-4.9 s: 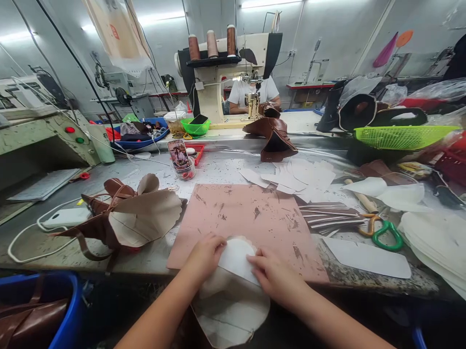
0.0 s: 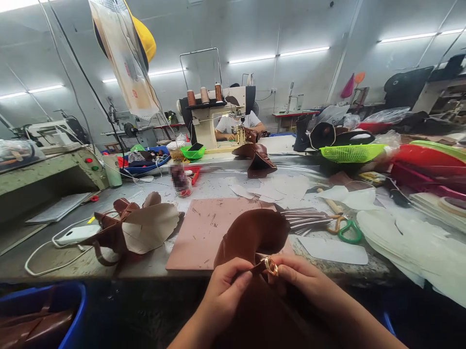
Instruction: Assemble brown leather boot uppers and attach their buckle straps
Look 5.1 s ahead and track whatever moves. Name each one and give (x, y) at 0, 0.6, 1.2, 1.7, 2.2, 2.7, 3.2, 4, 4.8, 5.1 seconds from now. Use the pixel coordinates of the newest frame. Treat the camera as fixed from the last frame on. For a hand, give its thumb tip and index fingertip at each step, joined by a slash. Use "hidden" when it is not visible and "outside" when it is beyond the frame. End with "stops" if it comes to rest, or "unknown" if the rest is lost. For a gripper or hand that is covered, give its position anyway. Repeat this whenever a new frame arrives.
brown leather boot upper with buckle strap: (255, 267) (259, 269) (268, 285) (261, 274) (260, 266) (261, 265) (262, 267) (259, 265) (258, 273) (258, 274)
left hand: (251, 272)/(259, 276) (266, 301)/(262, 277) (258, 298)/(250, 287) (260, 293)/(247, 285) (246, 295)/(249, 312) (249, 311)/(252, 326) (261, 306)/(268, 319) (251, 305)/(252, 312) (244, 299)/(246, 309) (245, 301)/(247, 310)
right hand: (275, 267)/(271, 283) (270, 286)/(266, 278) (321, 290)/(296, 297) (262, 284)/(244, 269) (259, 287)/(251, 286) (257, 298)/(262, 309) (251, 275)/(259, 282) (258, 291)/(250, 282) (255, 289)/(251, 288) (255, 288)/(253, 300)

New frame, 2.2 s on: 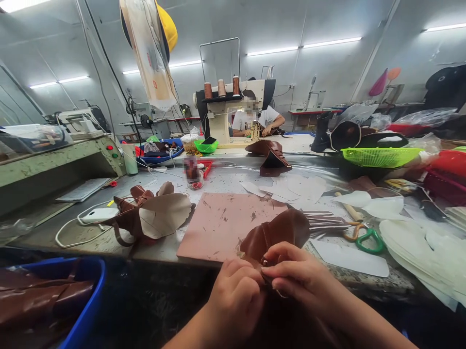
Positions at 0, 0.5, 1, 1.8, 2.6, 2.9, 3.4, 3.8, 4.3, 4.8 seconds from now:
brown leather boot upper with buckle strap: (273, 262) (275, 261) (276, 263) (272, 261) (271, 268) (270, 269) (270, 269) (272, 271) stops
left hand: (257, 287)/(261, 304) (260, 303)/(263, 318) (273, 300)/(279, 313) (261, 298)/(262, 305) (255, 291)/(256, 301) (256, 293)/(257, 302) (257, 294)/(258, 306) (253, 296)/(256, 307) (254, 297)/(263, 299) (256, 297)/(268, 291)
right hand: (273, 282)/(263, 279) (270, 291)/(274, 303) (265, 268)/(271, 277) (270, 285)/(262, 276) (267, 282)/(263, 282) (267, 282)/(264, 294) (273, 290)/(268, 292) (270, 286)/(260, 293) (277, 286)/(270, 293) (279, 285)/(277, 288)

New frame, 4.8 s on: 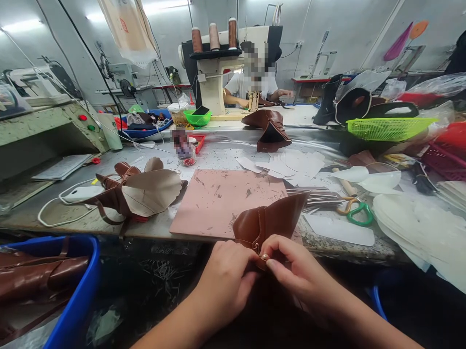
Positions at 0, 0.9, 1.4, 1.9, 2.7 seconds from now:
left hand: (246, 271)/(258, 266) (254, 261)/(257, 265) (251, 268)/(252, 265) (243, 263)/(251, 265) (248, 259)/(259, 263)
right hand: (269, 260)/(267, 263) (264, 263)/(268, 262) (265, 262)/(256, 245) (266, 265)/(261, 253) (266, 245)/(271, 253)

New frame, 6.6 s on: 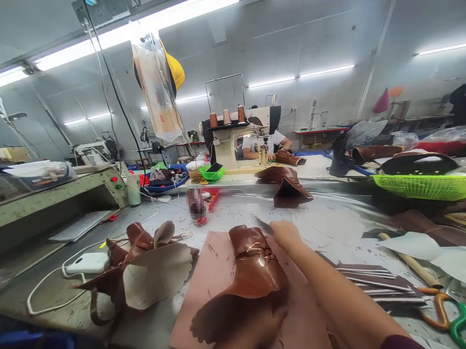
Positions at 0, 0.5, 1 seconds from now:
white heel stiffener sheet: (268, 227) (309, 302) (327, 346)
left hand: (283, 310)/(272, 282) (288, 313)/(280, 284) (289, 331)/(285, 296)
right hand: (272, 227)/(270, 227) (332, 328)/(320, 298) (332, 314)/(326, 300)

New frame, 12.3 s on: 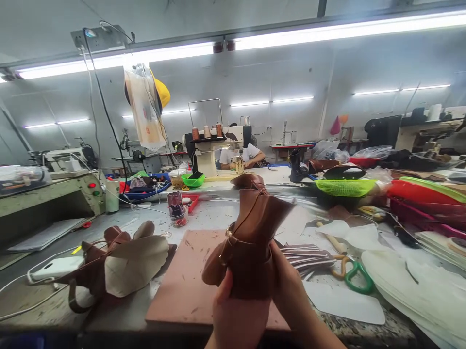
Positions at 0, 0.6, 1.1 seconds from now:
brown leather boot upper with buckle strap: (249, 247) (238, 256) (238, 266)
left hand: (232, 261)/(246, 243) (236, 292)/(230, 260) (240, 280)/(242, 259)
right hand: (268, 259)/(271, 232) (272, 275)/(268, 255) (252, 254)/(240, 255)

